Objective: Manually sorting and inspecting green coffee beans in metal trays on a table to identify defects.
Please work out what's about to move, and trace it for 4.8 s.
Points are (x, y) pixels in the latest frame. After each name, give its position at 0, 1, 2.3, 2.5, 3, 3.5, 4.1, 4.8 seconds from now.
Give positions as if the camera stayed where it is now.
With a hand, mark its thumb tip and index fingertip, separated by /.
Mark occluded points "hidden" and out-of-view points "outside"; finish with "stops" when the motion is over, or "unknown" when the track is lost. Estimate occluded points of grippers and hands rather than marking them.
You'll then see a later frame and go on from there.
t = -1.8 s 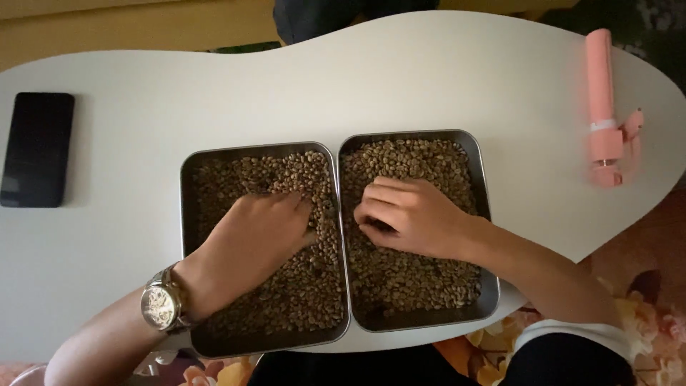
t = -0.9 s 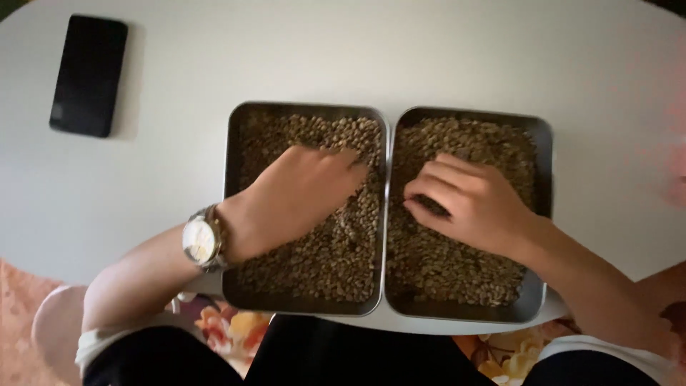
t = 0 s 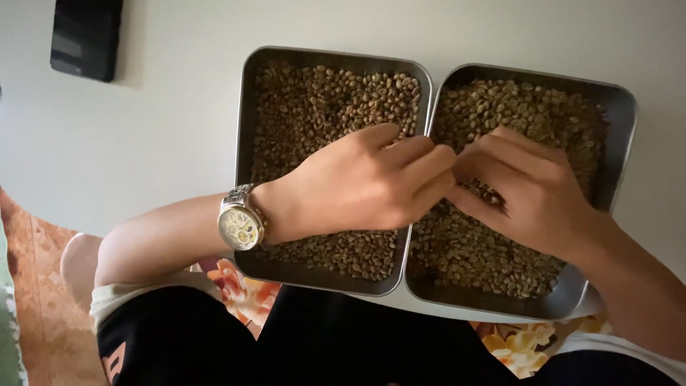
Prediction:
left hand: (437, 162)/(428, 164) (344, 175)/(367, 168) (356, 175)/(371, 169) (354, 175)/(374, 171) (340, 192)/(361, 184) (338, 189)/(353, 190) (348, 189)/(354, 191) (436, 180)/(432, 181)
right hand: (451, 182)/(459, 179) (463, 163)/(466, 163) (455, 164)/(459, 166) (455, 166)/(459, 166) (457, 168)/(460, 170) (458, 171)/(462, 172) (458, 174)/(462, 175) (453, 203)/(457, 192)

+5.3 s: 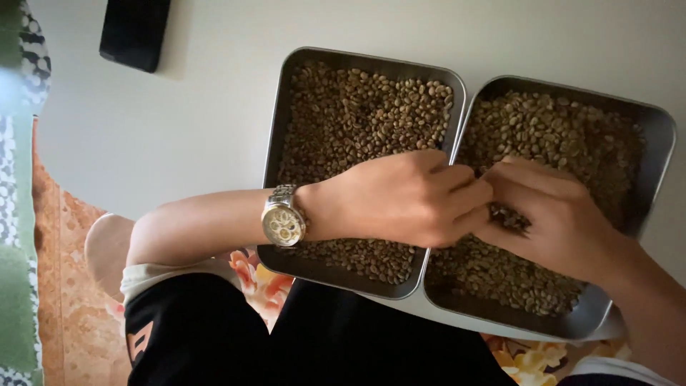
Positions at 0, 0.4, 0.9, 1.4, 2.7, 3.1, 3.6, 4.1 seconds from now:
left hand: (476, 198)/(457, 195) (360, 179)/(369, 186) (445, 164)/(438, 170) (461, 167)/(457, 167) (440, 161)/(433, 167) (465, 175)/(455, 176) (341, 186)/(340, 200) (351, 188)/(351, 198)
right hand: (481, 219)/(478, 198) (475, 192)/(476, 190) (475, 195)/(480, 181) (485, 188)/(487, 181) (477, 191)/(481, 179) (486, 194)/(491, 186) (483, 177)/(488, 174) (484, 177)/(486, 175)

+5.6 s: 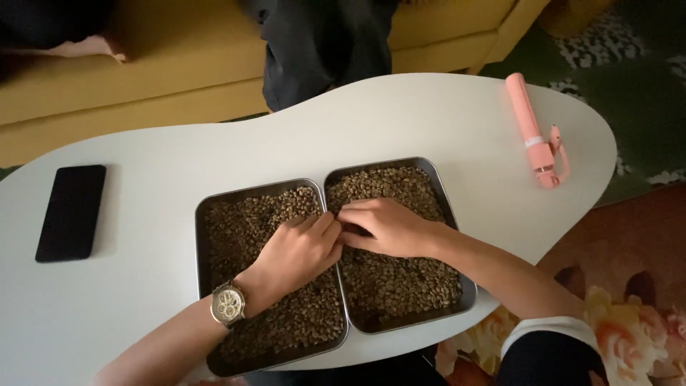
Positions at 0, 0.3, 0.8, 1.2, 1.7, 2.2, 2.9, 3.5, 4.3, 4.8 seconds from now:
left hand: (342, 238)/(329, 229) (342, 239)/(332, 231) (345, 240)/(330, 232) (345, 241)/(328, 235) (319, 226)/(305, 216) (310, 232)/(306, 217) (302, 227)/(309, 212) (287, 217)/(291, 203) (317, 220)/(316, 215) (320, 224)/(323, 215)
right hand: (345, 234)/(335, 225) (344, 234)/(336, 226) (347, 233)/(337, 228) (346, 230)/(339, 231) (341, 233)/(345, 234) (338, 236)/(347, 239) (341, 234)/(345, 233) (337, 228)/(335, 226) (332, 228)/(329, 218) (335, 230)/(333, 224)

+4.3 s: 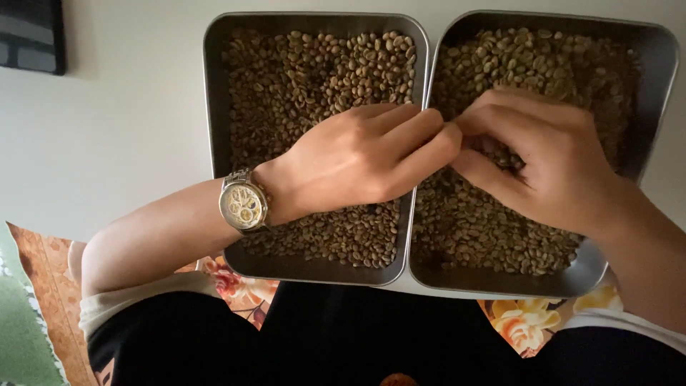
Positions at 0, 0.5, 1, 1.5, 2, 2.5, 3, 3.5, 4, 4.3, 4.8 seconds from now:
left hand: (436, 138)/(444, 132) (437, 145)/(457, 135) (457, 160)/(462, 160) (391, 56)/(407, 46) (379, 78)/(408, 51) (377, 88)/(408, 68) (379, 94)/(405, 80) (375, 92)/(406, 66) (398, 94)/(427, 75) (442, 148)/(451, 145) (380, 79)/(406, 54)
right hand: (448, 153)/(453, 138) (453, 158)/(455, 149) (436, 164)/(444, 154) (476, 123)/(471, 112) (463, 131)/(467, 126) (464, 136)/(467, 130) (463, 135)/(467, 129) (459, 135)/(465, 128) (459, 133)/(465, 124) (452, 152)/(458, 132) (464, 119)/(471, 124)

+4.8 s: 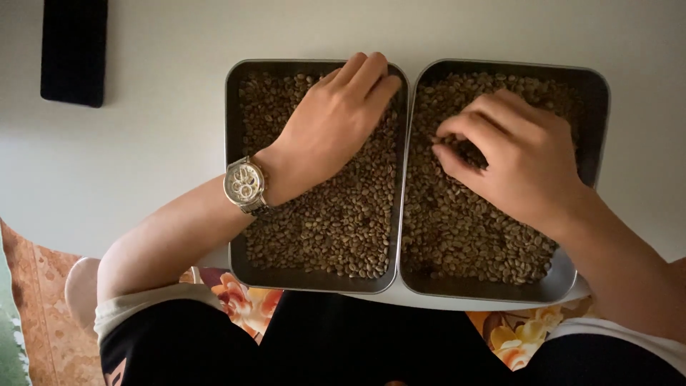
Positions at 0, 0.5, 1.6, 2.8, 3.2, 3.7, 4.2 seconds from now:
left hand: (373, 98)/(392, 77) (369, 105)/(382, 93) (405, 114)/(415, 104) (402, 117)/(408, 120) (431, 150)/(421, 154) (386, 129)/(398, 120) (384, 127)/(384, 121)
right hand: (445, 131)/(450, 133) (440, 138)/(445, 131) (439, 147)/(440, 144) (439, 145)/(442, 135) (431, 160)/(436, 152) (445, 143)/(451, 137) (443, 145)/(447, 142)

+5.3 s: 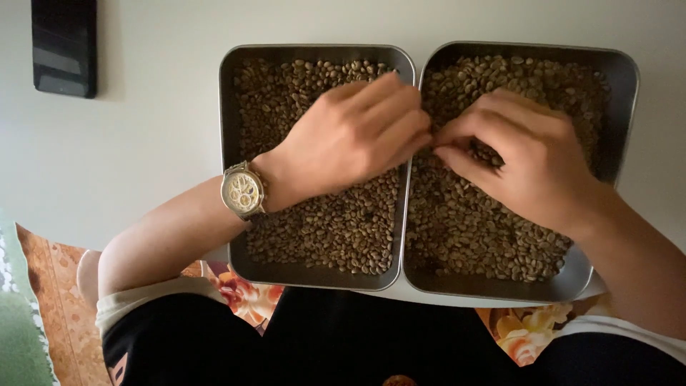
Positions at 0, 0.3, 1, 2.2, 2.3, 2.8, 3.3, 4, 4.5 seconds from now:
left hand: (425, 125)/(418, 118) (388, 142)/(384, 129) (389, 121)/(385, 117) (377, 157)/(385, 134) (371, 160)/(378, 138) (370, 155)/(370, 146) (375, 150)/(368, 145) (427, 139)/(426, 137) (390, 157)/(380, 147)
right hand: (444, 144)/(452, 140) (455, 132)/(458, 135) (450, 134)/(454, 134) (448, 137)/(449, 136) (446, 138)/(449, 136) (446, 141)/(449, 141) (446, 142)/(450, 143) (437, 165)/(440, 152) (446, 143)/(447, 137)

